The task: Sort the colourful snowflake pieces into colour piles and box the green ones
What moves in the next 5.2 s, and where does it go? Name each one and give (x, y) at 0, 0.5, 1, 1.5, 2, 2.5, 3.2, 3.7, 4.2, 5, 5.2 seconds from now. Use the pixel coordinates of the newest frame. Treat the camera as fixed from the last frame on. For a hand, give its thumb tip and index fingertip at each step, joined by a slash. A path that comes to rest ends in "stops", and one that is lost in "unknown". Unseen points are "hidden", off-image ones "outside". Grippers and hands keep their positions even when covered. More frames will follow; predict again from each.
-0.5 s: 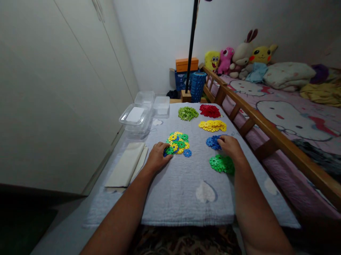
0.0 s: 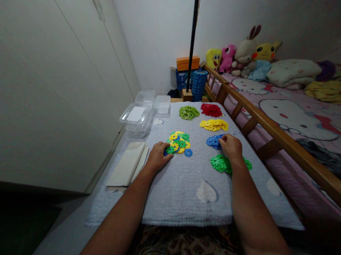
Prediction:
blue snowflake piece: (188, 152) (188, 153) (198, 147) (222, 139) hidden hidden hidden hidden hidden hidden hidden
green snowflake piece: (170, 149) (170, 149) (170, 149) (170, 149) (170, 149) (175, 150) (190, 142) (213, 122) (216, 132) (221, 155) hidden
right hand: (220, 139)/(220, 140) (191, 151)/(191, 147) (198, 149)/(196, 144) (222, 140)/(221, 136) (185, 150)/(180, 142) (178, 153)/(175, 151) (192, 144)/(190, 142) (217, 123)/(217, 122) unknown

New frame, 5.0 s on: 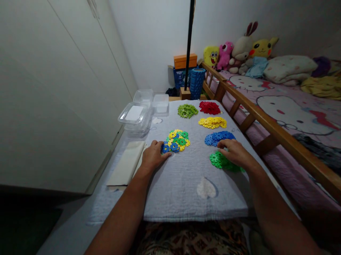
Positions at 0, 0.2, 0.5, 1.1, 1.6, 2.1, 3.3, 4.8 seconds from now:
blue snowflake piece: (174, 147) (174, 147) (175, 147) (187, 141) (217, 137) (215, 135) hidden hidden
green snowflake piece: hidden hidden hidden (160, 154) (161, 154) (169, 150) (231, 156) hidden
left hand: (169, 153)/(164, 145) (168, 153)/(165, 145) (167, 153)/(166, 146) (163, 159)/(166, 147) (163, 159)/(160, 154) (168, 152)/(169, 149) (169, 149)/(168, 148) (170, 153)/(169, 143)
right hand: (219, 150)/(216, 150) (195, 149)/(192, 147) (175, 150)/(174, 143) (189, 144)/(186, 138) (217, 138)/(218, 133) (211, 135)/(211, 131) (233, 153)/(231, 154) (180, 150)/(177, 143)

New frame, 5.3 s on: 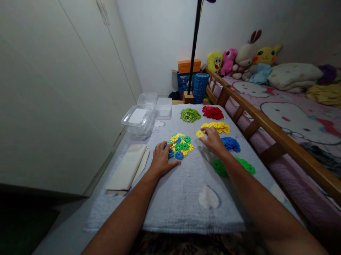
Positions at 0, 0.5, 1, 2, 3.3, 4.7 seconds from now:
yellow snowflake piece: (200, 134) (223, 125) (219, 124) hidden hidden hidden
green snowflake piece: (184, 147) (184, 147) (184, 147) (186, 145) (216, 163) hidden
left hand: (178, 162)/(173, 145) (178, 158)/(174, 145) (177, 158)/(175, 146) (176, 156)/(171, 147) (174, 156)/(172, 149) (171, 156)/(169, 149)
right hand: (201, 138)/(200, 131) (219, 127)/(222, 122) (216, 125)/(215, 120) (186, 149)/(183, 143) (209, 165)/(205, 159) (182, 153)/(181, 146)

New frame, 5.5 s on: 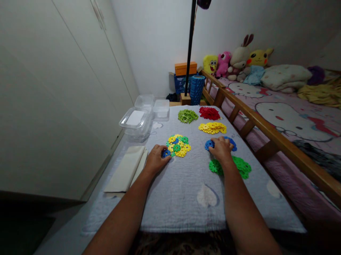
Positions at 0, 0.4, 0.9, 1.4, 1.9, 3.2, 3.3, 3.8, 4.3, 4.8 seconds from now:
blue snowflake piece: (166, 153) (166, 152) (168, 151) (173, 154) (207, 141) hidden hidden hidden hidden hidden
yellow snowflake piece: hidden hidden hidden hidden (181, 154) (181, 154) (181, 154) (180, 152) (181, 151) (198, 133)
right hand: (211, 146)/(211, 141) (210, 144)/(210, 139) (180, 155)/(175, 147) (176, 154)/(173, 154) (209, 141)/(208, 138) (190, 148)/(189, 146) (183, 151)/(183, 147) (181, 154)/(180, 147) (181, 155)/(178, 147) (198, 136)/(194, 130)

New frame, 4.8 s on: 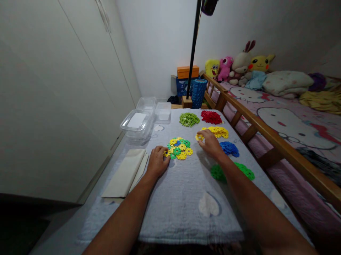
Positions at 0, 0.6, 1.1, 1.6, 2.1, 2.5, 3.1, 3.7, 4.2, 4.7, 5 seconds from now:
yellow snowflake piece: (200, 137) (213, 128) hidden hidden hidden hidden hidden hidden hidden hidden hidden
yellow snowflake piece: (189, 152) (189, 152) (189, 152) (188, 150) (190, 152) (212, 131) (220, 129) hidden hidden hidden hidden
yellow snowflake piece: hidden hidden hidden hidden hidden (182, 147) (182, 147) (182, 147) (182, 147) (181, 149) (193, 137)
left hand: (168, 157)/(169, 152) (168, 155)/(169, 151) (168, 156)/(169, 151) (172, 159)/(170, 150) (171, 159)/(170, 150) (171, 159)/(170, 150) (171, 159)/(170, 151) (172, 159)/(169, 150) (174, 161)/(171, 149) stops
right hand: (200, 140)/(196, 134) (215, 131)/(211, 127) (199, 140)/(197, 136) (189, 153)/(185, 146) (190, 154)/(187, 147) (210, 134)/(208, 129) (218, 128)/(217, 124) (185, 150)/(184, 143) (185, 152)/(181, 147) (184, 150)/(182, 150) (198, 137)/(196, 138)

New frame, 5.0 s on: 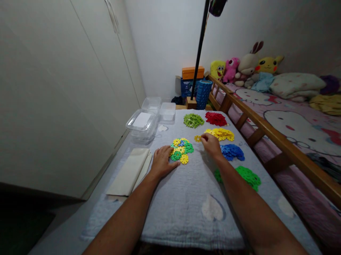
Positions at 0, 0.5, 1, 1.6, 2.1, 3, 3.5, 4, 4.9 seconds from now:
yellow snowflake piece: (198, 138) (216, 131) hidden hidden hidden hidden hidden hidden hidden
green snowflake piece: (188, 146) (188, 146) (188, 146) (189, 147) (202, 151) (236, 175) hidden hidden hidden
yellow snowflake piece: (184, 159) (184, 159) (184, 159) (184, 159) (184, 159) (184, 159) (184, 159) (184, 159) (216, 133)
right hand: (202, 139)/(200, 139) (221, 132)/(219, 131) (210, 134)/(208, 133) (190, 151)/(187, 145) (203, 154)/(200, 149) (235, 179)/(229, 168) (190, 165)/(189, 157) (184, 163)/(184, 155) (213, 137)/(214, 133)

